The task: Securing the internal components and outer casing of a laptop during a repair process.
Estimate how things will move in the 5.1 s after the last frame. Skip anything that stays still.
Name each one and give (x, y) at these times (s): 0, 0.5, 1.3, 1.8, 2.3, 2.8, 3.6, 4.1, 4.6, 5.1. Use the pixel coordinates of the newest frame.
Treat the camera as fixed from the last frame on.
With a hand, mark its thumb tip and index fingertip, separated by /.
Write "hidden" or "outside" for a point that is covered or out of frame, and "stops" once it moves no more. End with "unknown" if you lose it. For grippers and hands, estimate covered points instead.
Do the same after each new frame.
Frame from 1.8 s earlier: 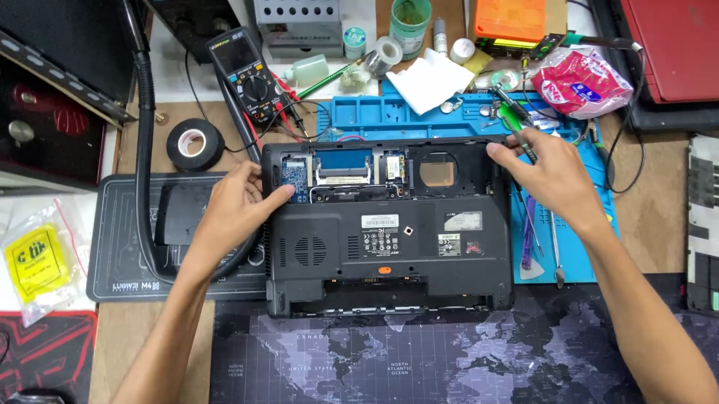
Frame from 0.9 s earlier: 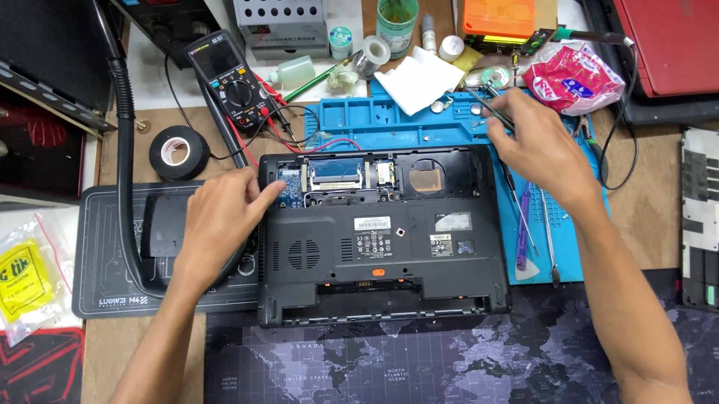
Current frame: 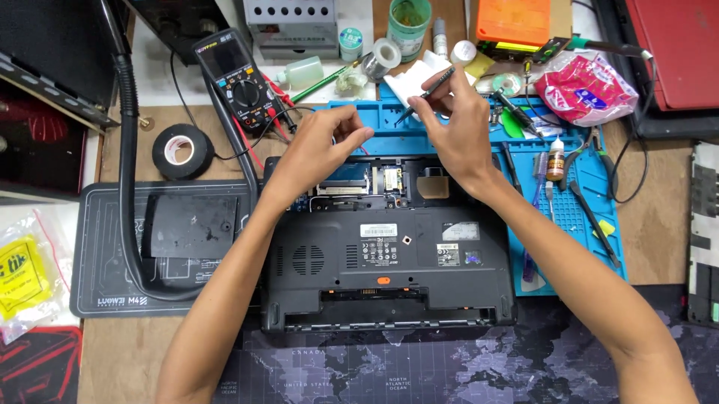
black screwdriver with blue cap: (515, 180) (515, 180) (515, 180) (515, 180) (650, 120) (606, 141) (533, 166) (542, 178) (506, 178) (523, 174)
dark metal tweezers: (427, 94) (436, 102) (430, 112) (440, 115) stops
left hand: (372, 130)/(355, 144) (388, 141)/(380, 141) (386, 152)/(392, 147) (466, 178)/(464, 170) (481, 171)/(482, 173) (447, 172)/(448, 176) (487, 205)/(487, 198) (295, 151)/(291, 143) (260, 159)/(266, 183) (263, 153)/(265, 157)
right hand: (407, 96)/(426, 90) (423, 103)/(437, 93) (445, 115)/(448, 107) (509, 182)/(513, 154) (640, 105)/(649, 98) (618, 130)/(642, 117) (520, 172)/(532, 149) (528, 173)/(515, 172) (472, 181)/(510, 184) (487, 174)/(524, 184)

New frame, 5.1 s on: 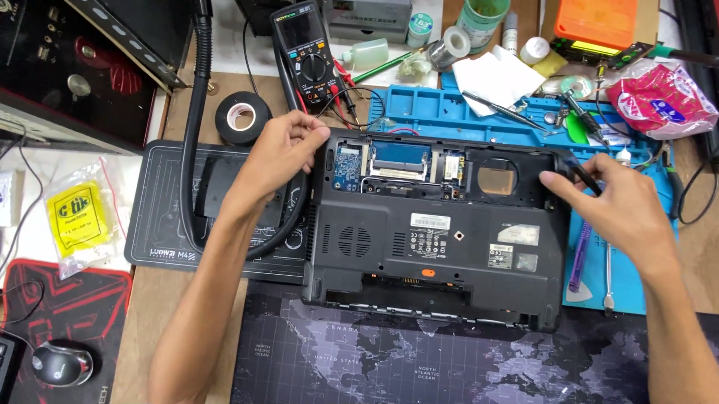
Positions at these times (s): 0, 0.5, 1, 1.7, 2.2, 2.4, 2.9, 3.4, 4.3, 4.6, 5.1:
black laptop: (440, 230) (454, 237) (445, 242) (486, 270) (590, 277) (583, 272) (544, 264) (537, 266) (459, 236) (457, 236) (448, 238)
black screwdriver with blue cap: (588, 182) (642, 198) (617, 198) (684, 224) outside outside outside (703, 201) (609, 145) (577, 133) (446, 102)
left hand: (326, 129)/(326, 134) (332, 152)/(316, 145) (349, 147)/(321, 153) (390, 170)/(381, 162) (486, 216)/(475, 202) (477, 204)/(467, 192) (440, 174)/(427, 159) (427, 171)/(423, 165) (337, 171)/(326, 162) (340, 178)/(337, 169) (330, 149)/(342, 141)
right hand: (546, 178)/(583, 193) (583, 185)/(604, 191) (576, 167)/(592, 190) (621, 214)/(667, 218) outside outside (677, 192)/(684, 196) (654, 190)/(667, 203) (570, 137)/(599, 164) (543, 135)/(579, 156) (462, 119)/(448, 111)

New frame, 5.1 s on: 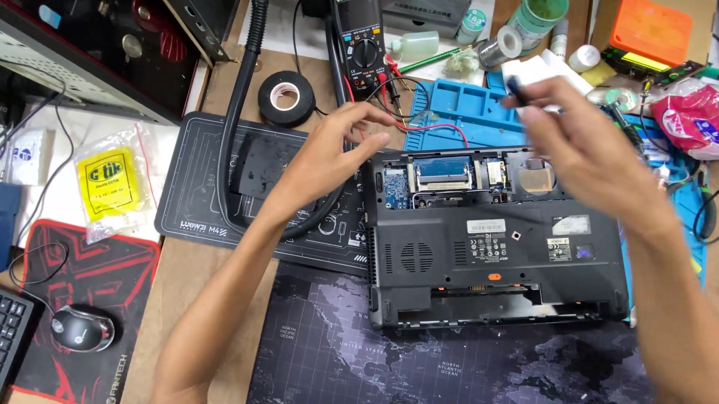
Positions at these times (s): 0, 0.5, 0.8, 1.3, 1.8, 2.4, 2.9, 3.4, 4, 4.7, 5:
black screwdriver with blue cap: (520, 97) (452, 110) (454, 119) (519, 105) (537, 102) (529, 98) (393, 170) (393, 165) (392, 164) (391, 155) (386, 152)
left hand: (386, 134)/(396, 128) (413, 144)/(416, 134) (412, 141)/(415, 140) (383, 112)/(384, 117) (385, 120)/(390, 125) (386, 128)/(398, 125) (354, 190)/(360, 175) (382, 200)/(380, 172) (394, 176)/(384, 179) (383, 171)/(389, 184) (386, 175)/(380, 173)
right hand: (524, 117)/(507, 107) (463, 103)/(465, 94) (462, 120)/(470, 106) (553, 95)/(566, 91) (574, 99)/(592, 87) (555, 83)/(587, 77) (407, 173)/(422, 150) (397, 174)/(419, 139) (404, 162)/(407, 145) (403, 163)/(414, 141) (392, 162)/(401, 128)

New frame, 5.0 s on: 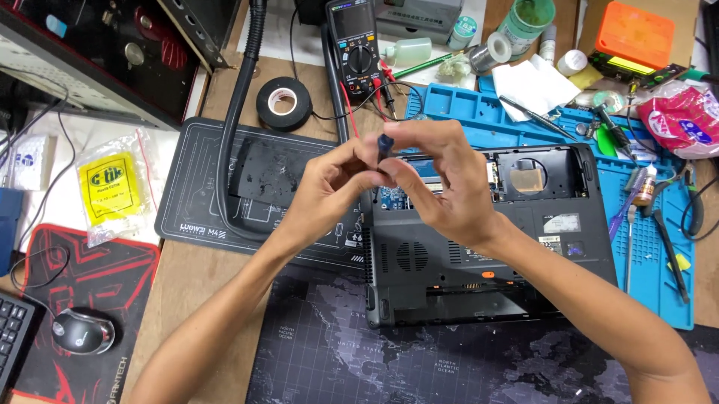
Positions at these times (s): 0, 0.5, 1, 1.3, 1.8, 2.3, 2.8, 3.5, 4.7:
black laptop: (488, 235) (488, 235) (488, 235) (488, 235) (493, 237) (470, 235) (478, 229) (594, 271) (638, 246)
black screwdriver with blue cap: (383, 154) (398, 162) (380, 161) (379, 164) (549, 274) (597, 392) (553, 371) outside outside
left hand: (383, 176)/(377, 175) (387, 188)/(388, 170) (385, 182)/(392, 168) (386, 184)/(380, 188) (455, 177)/(451, 165) (532, 154)/(515, 146) (541, 137)/(506, 147) (480, 212)/(486, 198) (484, 281)/(499, 276)
right hand: (388, 163)/(397, 130) (381, 175)/(411, 147) (392, 161)/(389, 140) (379, 174)/(392, 149) (518, 228)/(497, 217) (533, 349)/(501, 348) (537, 313)/(503, 316) (691, 201)/(693, 246) outside

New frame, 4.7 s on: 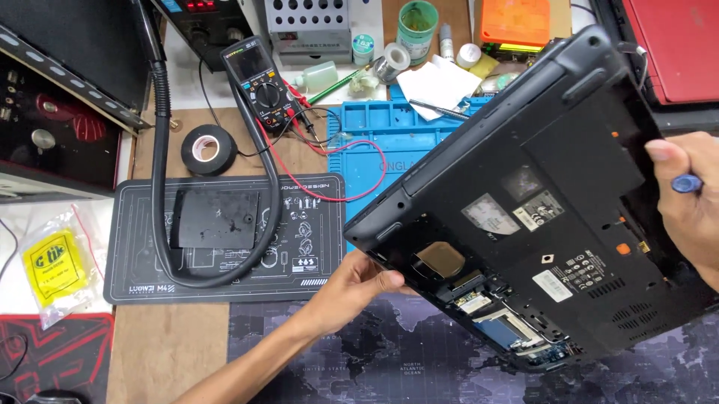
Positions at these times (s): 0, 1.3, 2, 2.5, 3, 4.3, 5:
black laptop: (537, 213) (493, 243) stops
black screwdriver with blue cap: (686, 184) (519, 142) (547, 101) (497, 83) (522, 82) (467, 145) (412, 157)
left hand: (406, 277)/(425, 269) (395, 270)/(402, 279) (405, 229)/(410, 240) (399, 118)/(393, 110) (382, 117)/(397, 117) (371, 153)/(376, 161) (347, 132)/(368, 134)
right hand: (662, 145)/(657, 160) (497, 149)/(538, 161) (555, 120)/(572, 137) (492, 79)/(508, 63) (530, 68)/(558, 61) (485, 138)/(509, 132) (424, 154)/(439, 134)

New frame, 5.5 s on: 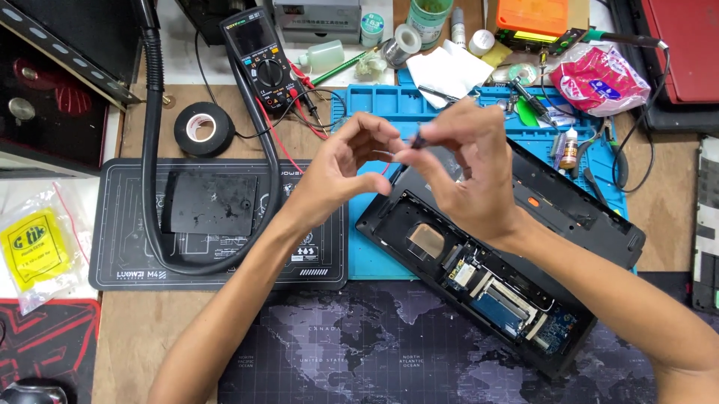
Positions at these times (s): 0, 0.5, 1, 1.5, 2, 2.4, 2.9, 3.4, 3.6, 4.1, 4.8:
black laptop: (499, 242) (499, 242) (499, 242) (499, 242) (499, 242) (499, 242) (499, 242) (499, 242) (502, 242) (501, 253) (406, 224)
black screwdriver with blue cap: (411, 151) (399, 153) (408, 155) (418, 148) (426, 147) (412, 149) (428, 143) (560, 141) (560, 159) (552, 164) (547, 293)
left hand: (393, 186)/(391, 136) (411, 179)/(391, 157) (417, 178)/(402, 161) (416, 172)/(407, 155) (420, 173)/(417, 167) (417, 169)/(418, 167) (418, 164)/(426, 160) (418, 304)/(424, 288) (428, 298)/(423, 286) (423, 291)/(416, 295) (361, 154)/(352, 138)
right hand: (401, 158)/(437, 128) (399, 156)/(413, 136) (417, 148)/(424, 130) (410, 160)/(438, 131) (403, 161)/(448, 133) (421, 148)/(433, 133) (424, 142)/(442, 126) (537, 150)/(539, 155) (532, 167)/(575, 182) (533, 168)/(561, 186) (500, 258)/(498, 244)

